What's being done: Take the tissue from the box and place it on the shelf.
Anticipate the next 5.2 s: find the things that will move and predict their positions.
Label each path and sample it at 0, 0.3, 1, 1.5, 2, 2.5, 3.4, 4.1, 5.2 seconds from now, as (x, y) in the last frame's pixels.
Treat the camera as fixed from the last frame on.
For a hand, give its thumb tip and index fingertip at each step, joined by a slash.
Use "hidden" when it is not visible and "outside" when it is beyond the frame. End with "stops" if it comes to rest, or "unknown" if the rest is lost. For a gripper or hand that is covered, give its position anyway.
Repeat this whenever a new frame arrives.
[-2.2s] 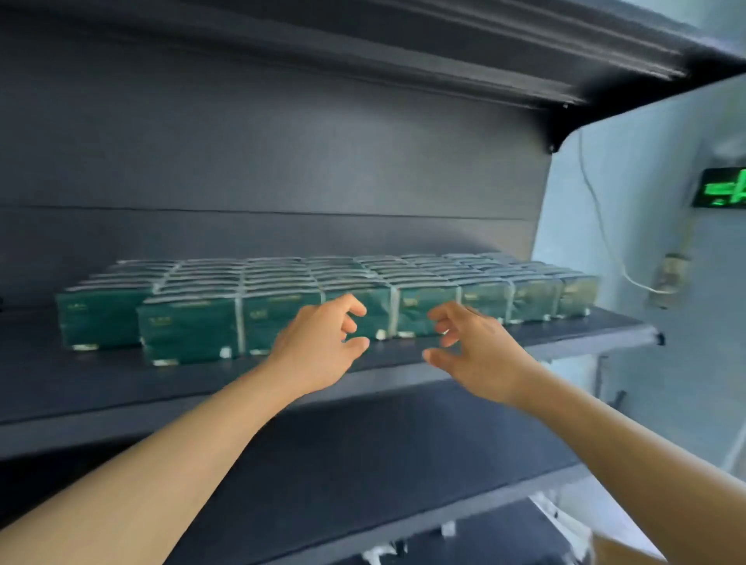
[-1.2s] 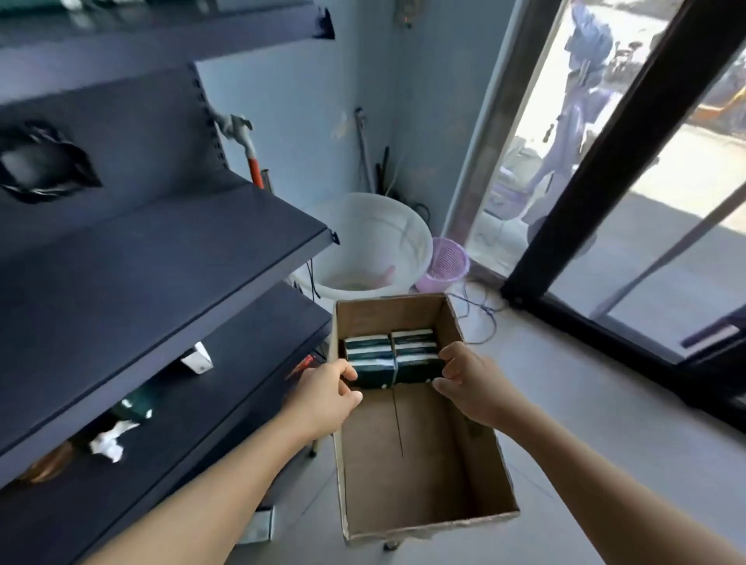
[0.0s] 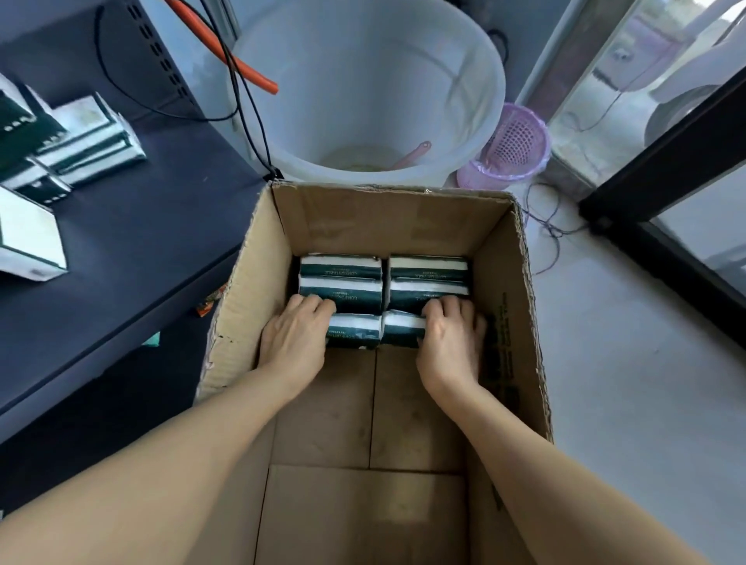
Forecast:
left hand: (313, 339)/(328, 313) (315, 327)/(309, 300) unknown
right hand: (440, 332)/(429, 308) (430, 313)/(436, 286) unknown

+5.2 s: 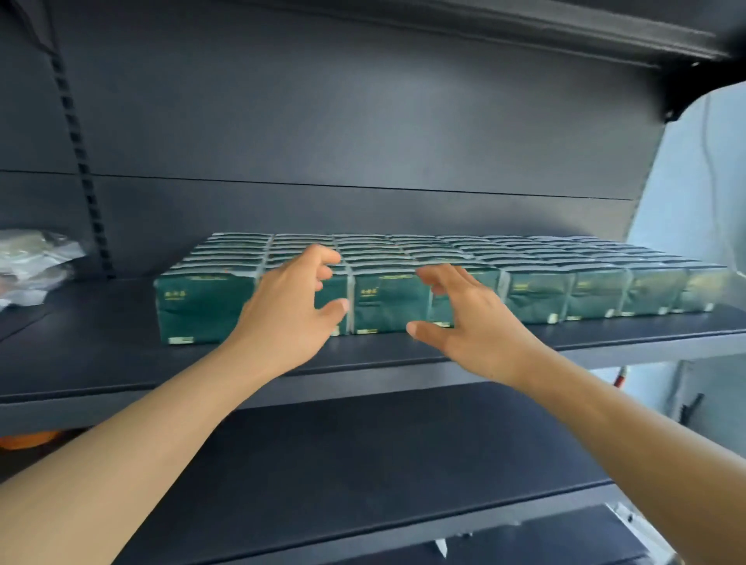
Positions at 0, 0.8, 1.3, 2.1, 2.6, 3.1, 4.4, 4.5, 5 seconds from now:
green tissue pack: hidden outside outside outside outside outside (444, 556) (359, 536) (114, 367)
green tissue pack: hidden outside outside outside outside outside (641, 443) (573, 419) (327, 269)
left hand: (347, 298)/(344, 255) outside outside outside outside outside (406, 510)/(409, 508) (320, 489)/(321, 472) (68, 324)/(80, 316)
right hand: (404, 319)/(412, 266) outside outside outside outside outside (662, 391)/(639, 363) (594, 366)/(576, 341) (341, 224)/(342, 219)

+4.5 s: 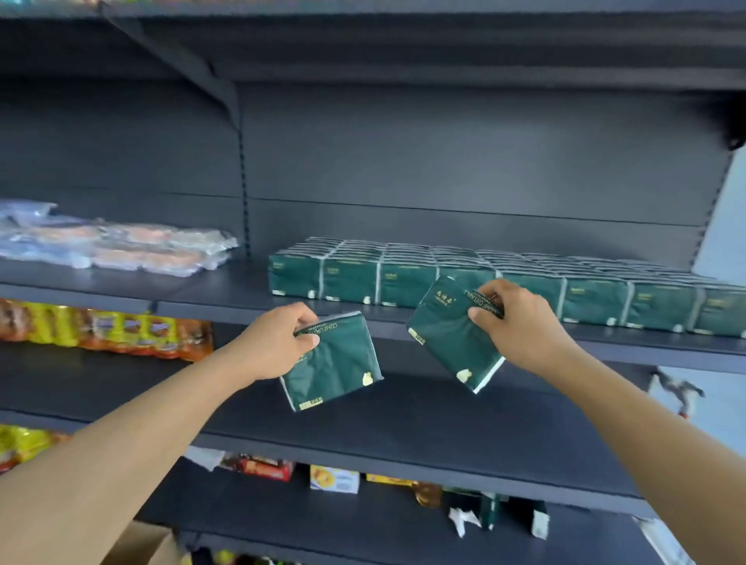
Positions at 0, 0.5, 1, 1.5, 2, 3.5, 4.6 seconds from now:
green tissue pack: (331, 361) (246, 276) (231, 235) (230, 231) (235, 242) (283, 248) (303, 241)
green tissue pack: (457, 333) (348, 247) (315, 210) (281, 214) (288, 245) (291, 237) hidden
left hand: (316, 334)/(320, 330) (236, 257)/(240, 255) (221, 222)/(225, 220) (226, 223)/(229, 222) (234, 237)/(237, 234) (277, 254)/(275, 232) (467, 316)/(472, 308)
right hand: (470, 303)/(474, 294) (357, 223)/(361, 222) (320, 192)/(323, 191) (283, 200)/(288, 196) (288, 235)/(292, 228) (319, 236)/(325, 223) (530, 337)/(533, 323)

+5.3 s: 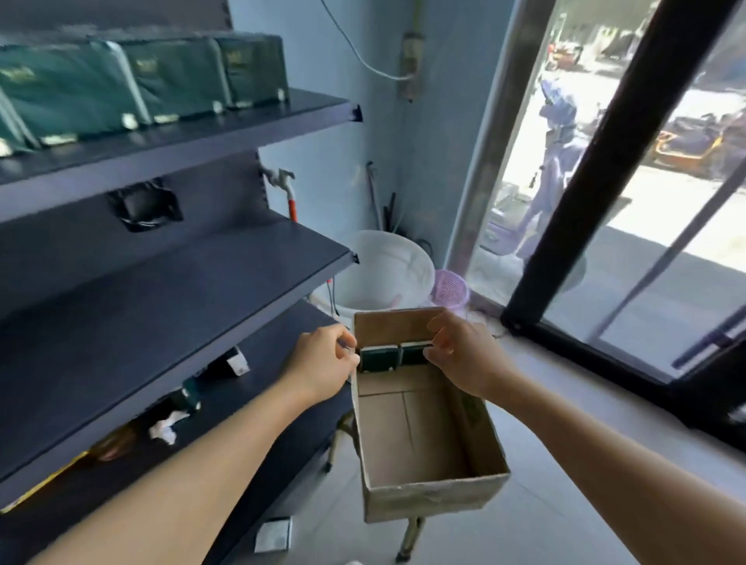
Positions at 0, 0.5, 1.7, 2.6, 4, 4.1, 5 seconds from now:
green tissue pack: (379, 359) (379, 359) (384, 357) (342, 309) hidden hidden hidden
green tissue pack: (416, 354) (416, 354) (412, 355) (391, 281) hidden hidden hidden
left hand: (355, 352)/(356, 346) (374, 339)/(372, 326) (372, 359)/(373, 345) (327, 295)/(326, 297) unknown
right hand: (430, 344)/(426, 323) (427, 337)/(430, 328) (424, 349)/(421, 346) (394, 260)/(388, 254) unknown

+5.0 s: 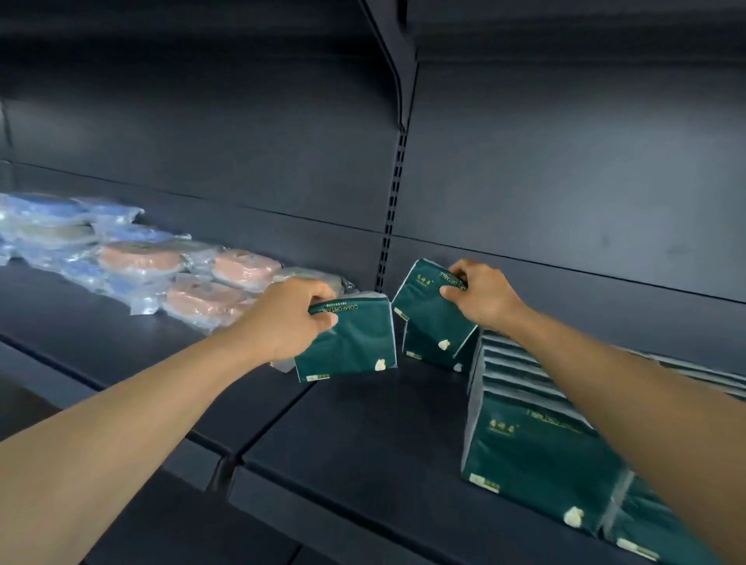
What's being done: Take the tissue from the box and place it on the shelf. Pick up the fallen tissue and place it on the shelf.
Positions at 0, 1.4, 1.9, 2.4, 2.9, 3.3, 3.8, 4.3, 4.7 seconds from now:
green tissue pack: (346, 338) (437, 358) (433, 356) (434, 371) (434, 371) (434, 371) hidden hidden hidden
green tissue pack: (436, 306) (448, 321) (448, 321) hidden hidden hidden hidden hidden hidden
left hand: (336, 312)/(339, 305) (427, 352)/(427, 296) (427, 342)/(420, 286) (499, 334)/(492, 297) outside unknown
right hand: (441, 284)/(445, 278) (509, 323)/(517, 296) (525, 330)/(535, 296) (667, 381)/(671, 330) outside unknown

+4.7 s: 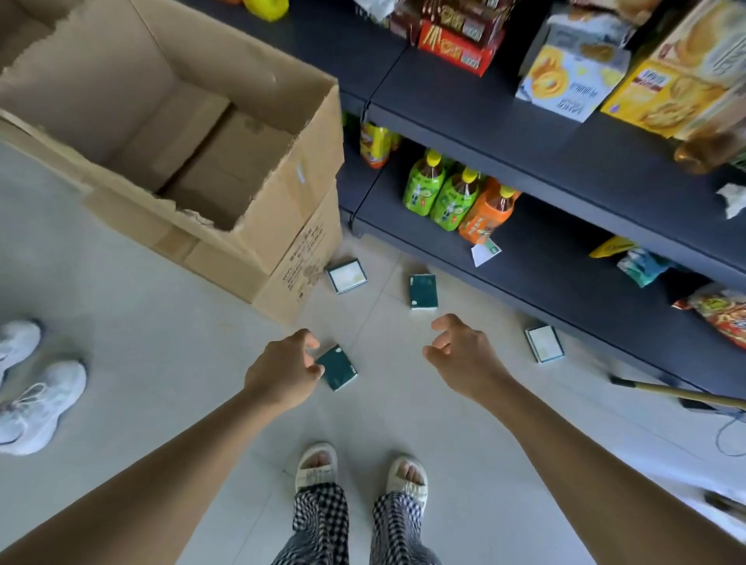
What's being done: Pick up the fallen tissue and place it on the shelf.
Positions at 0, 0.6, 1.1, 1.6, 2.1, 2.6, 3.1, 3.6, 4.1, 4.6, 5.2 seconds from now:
green tissue pack: (336, 367) (336, 367) (339, 369) (359, 323) (378, 301) (374, 309) (369, 306) (380, 281) outside hidden hidden
green tissue pack: (423, 291) (423, 291) (423, 291) (423, 291) (422, 291) (424, 290) (422, 286) (463, 251) outside hidden hidden
left hand: (321, 361)/(316, 343) (321, 379)/(312, 359) (311, 365)/(301, 348) (353, 330)/(341, 324) (369, 296)/(363, 296) (367, 304)/(360, 287) (365, 301)/(356, 285) (368, 272)/(358, 247) outside unknown
right hand: (426, 341)/(431, 322) (351, 363)/(349, 338) (336, 367)/(336, 345) (371, 313)/(375, 305) (420, 304)/(436, 298) (414, 301)/(435, 299) (429, 291)/(436, 289) (479, 254)/(493, 241) outside unknown

